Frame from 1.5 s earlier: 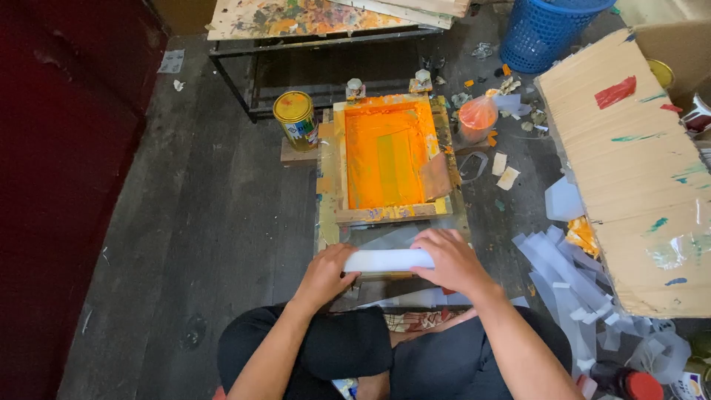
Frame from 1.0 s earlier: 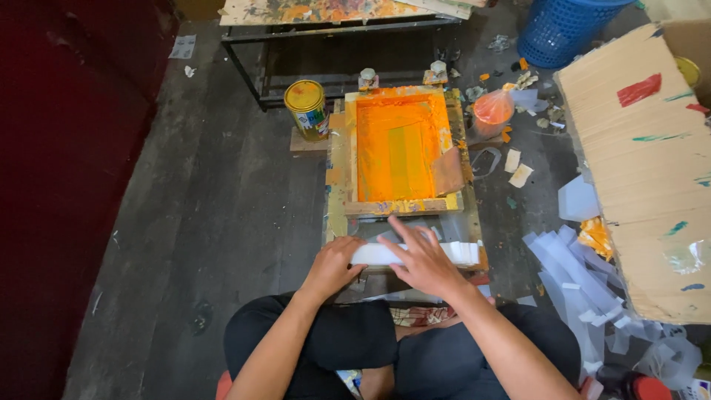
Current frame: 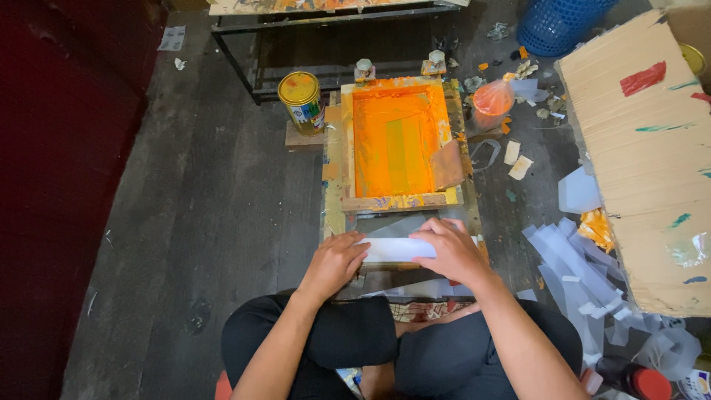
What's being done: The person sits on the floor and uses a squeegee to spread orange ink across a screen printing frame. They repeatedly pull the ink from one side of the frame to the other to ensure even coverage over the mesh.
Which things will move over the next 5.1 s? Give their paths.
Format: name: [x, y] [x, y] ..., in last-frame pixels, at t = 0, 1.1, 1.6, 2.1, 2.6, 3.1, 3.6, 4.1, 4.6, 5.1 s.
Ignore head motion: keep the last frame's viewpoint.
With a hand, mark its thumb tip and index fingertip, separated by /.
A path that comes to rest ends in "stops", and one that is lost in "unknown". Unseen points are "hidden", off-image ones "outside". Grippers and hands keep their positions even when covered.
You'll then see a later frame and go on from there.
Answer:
single translucent plastic strip: hidden [393, 234] [401, 231] [431, 238] [450, 210] [451, 214] [434, 225] [434, 237] [416, 220] [399, 211]
left hand: [364, 255]/[368, 248] [349, 227]/[347, 222] [355, 224]/[350, 210] [385, 273]/[371, 225] [367, 264]/[376, 232] [367, 264]/[374, 233] [360, 214]/[360, 195] [359, 201]/[363, 190] [361, 190]/[362, 177] [361, 199]/[362, 186]
right hand: [416, 261]/[414, 239] [440, 242]/[441, 229] [458, 244]/[450, 233] [487, 225]/[485, 223] [499, 226]/[498, 221] [493, 231]/[489, 228] [482, 243]/[476, 242] [493, 267]/[491, 260] [432, 241]/[422, 241] [405, 221]/[401, 225]

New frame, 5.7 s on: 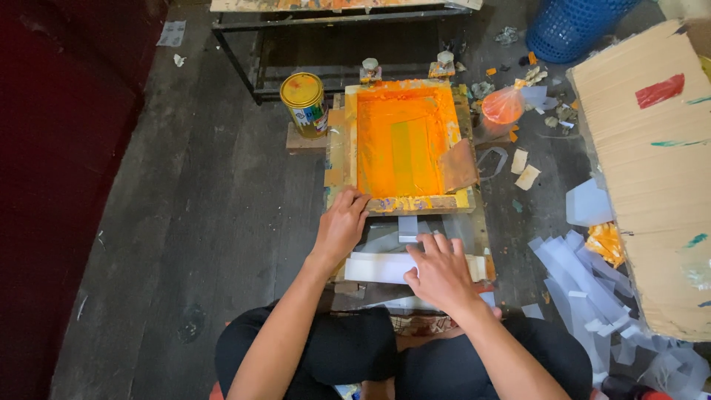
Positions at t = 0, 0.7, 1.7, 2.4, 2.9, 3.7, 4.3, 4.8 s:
wooden squeegee: [459, 166] [459, 166] [459, 166] [459, 166] [459, 166] [459, 166] [452, 163] [406, 124]
left hand: [367, 212]/[369, 199] [367, 212]/[368, 200] [366, 213]/[368, 201] [367, 216]/[370, 202] [384, 269]/[391, 229] [382, 282]/[379, 251] [392, 196]/[387, 170] [402, 142]/[402, 126]
right hand: [413, 269]/[408, 252] [414, 261]/[411, 245] [401, 259]/[403, 234] [405, 253]/[413, 225] [438, 305]/[430, 250] [429, 281]/[436, 244] [445, 183]/[460, 180] [412, 141]/[408, 129]

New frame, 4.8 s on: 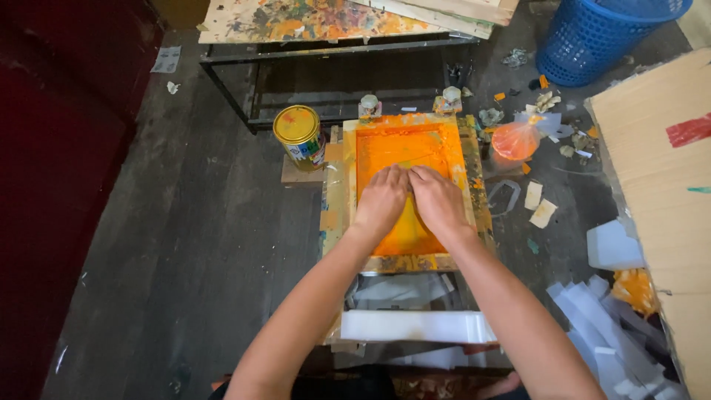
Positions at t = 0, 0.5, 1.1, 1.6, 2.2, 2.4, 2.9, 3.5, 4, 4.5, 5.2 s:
wooden squeegee: [407, 176] [404, 177] [409, 256] [413, 281] [414, 276] [411, 258] [399, 178] [404, 214] [412, 274] [411, 283] [409, 274]
left hand: [403, 190]/[402, 173] [391, 176]/[393, 174] [390, 253]/[392, 257] [398, 272]/[397, 270] [396, 271]/[396, 271] [394, 258]/[395, 266] [388, 176]/[392, 165] [390, 214]/[392, 215] [392, 268]/[396, 272] [401, 282]/[403, 273] [398, 268]/[404, 255]
right hand: [413, 189]/[409, 175] [410, 173]/[401, 169] [424, 264]/[416, 263] [428, 286]/[413, 274] [431, 273]/[409, 256] [431, 262]/[410, 249] [411, 181]/[396, 164] [423, 218]/[402, 205] [431, 273]/[406, 256] [424, 277]/[406, 258] [428, 271]/[407, 254]

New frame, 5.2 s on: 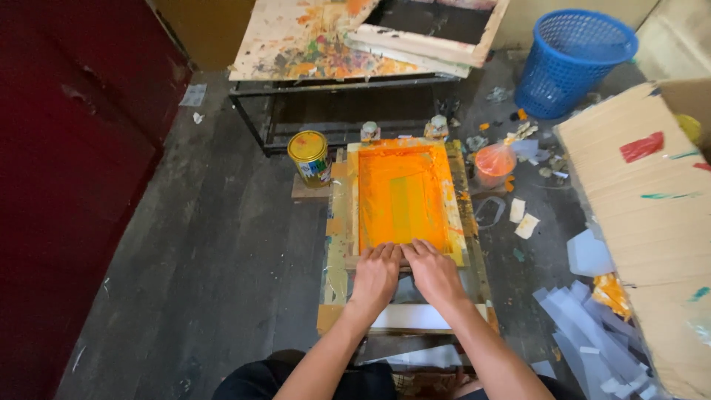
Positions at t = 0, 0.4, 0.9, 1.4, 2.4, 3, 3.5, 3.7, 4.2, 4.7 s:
wooden squeegee: [403, 263] [397, 214] [397, 187] [402, 237] hidden hidden [404, 258] [404, 240] [393, 188] [400, 210]
left hand: [393, 259]/[398, 248] [386, 214]/[394, 201] [388, 183]/[390, 179] [389, 238]/[392, 239] [401, 280]/[399, 256] [400, 274]/[400, 253] [394, 256]/[401, 245] [394, 235]/[400, 226] [383, 186]/[388, 177] [387, 208]/[392, 208]
right hand: [420, 262]/[401, 249] [414, 220]/[397, 200] [412, 191]/[396, 178] [420, 241]/[401, 230] [417, 276]/[402, 255] [416, 272]/[404, 251] [417, 256]/[403, 246] [417, 239]/[402, 227] [403, 190]/[393, 177] [416, 211]/[399, 204]

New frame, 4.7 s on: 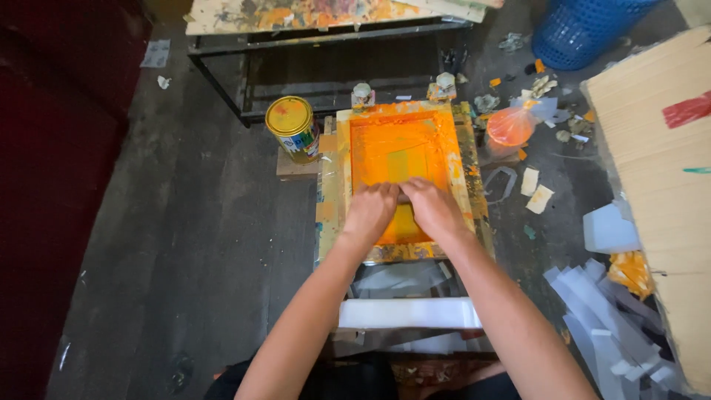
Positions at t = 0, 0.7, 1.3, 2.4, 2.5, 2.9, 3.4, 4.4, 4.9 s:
wooden squeegee: [402, 197] [408, 262] hidden [410, 250] [408, 225] [402, 170] [401, 198] hidden hidden
left hand: [386, 195]/[392, 195] [388, 259]/[393, 265] [398, 279]/[403, 259] [395, 244]/[400, 237] [395, 221]/[402, 211] [392, 168]/[395, 156] [389, 196]/[393, 196] [406, 284]/[402, 255] [407, 285]/[401, 254]
right hand: [421, 198]/[400, 190] [429, 267]/[407, 246] [425, 285]/[407, 257] [425, 249]/[405, 234] [423, 228]/[404, 211] [413, 171]/[401, 154] [412, 198]/[400, 191] [421, 279]/[407, 257] [418, 277]/[407, 255]

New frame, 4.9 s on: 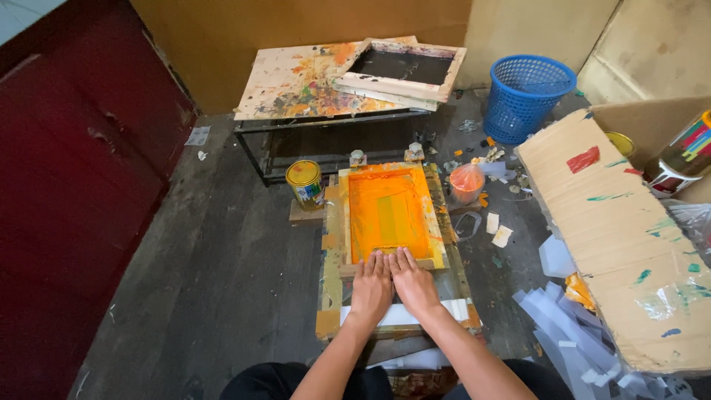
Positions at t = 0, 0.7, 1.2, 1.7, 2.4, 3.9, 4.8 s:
wooden squeegee: hidden hidden [384, 218] [382, 198] [393, 253] [390, 254] [384, 202]
left hand: [392, 281]/[387, 258] [384, 268]/[387, 252] [376, 215]/[380, 205] [374, 198]/[378, 193] [379, 256]/[378, 260] [390, 273]/[389, 250] [378, 203]/[382, 192]
right hand: [400, 273]/[391, 257] [404, 265]/[391, 252] [389, 219]/[381, 207] [390, 195]/[380, 192] [406, 252]/[397, 252] [398, 270]/[392, 252] [396, 205]/[385, 191]

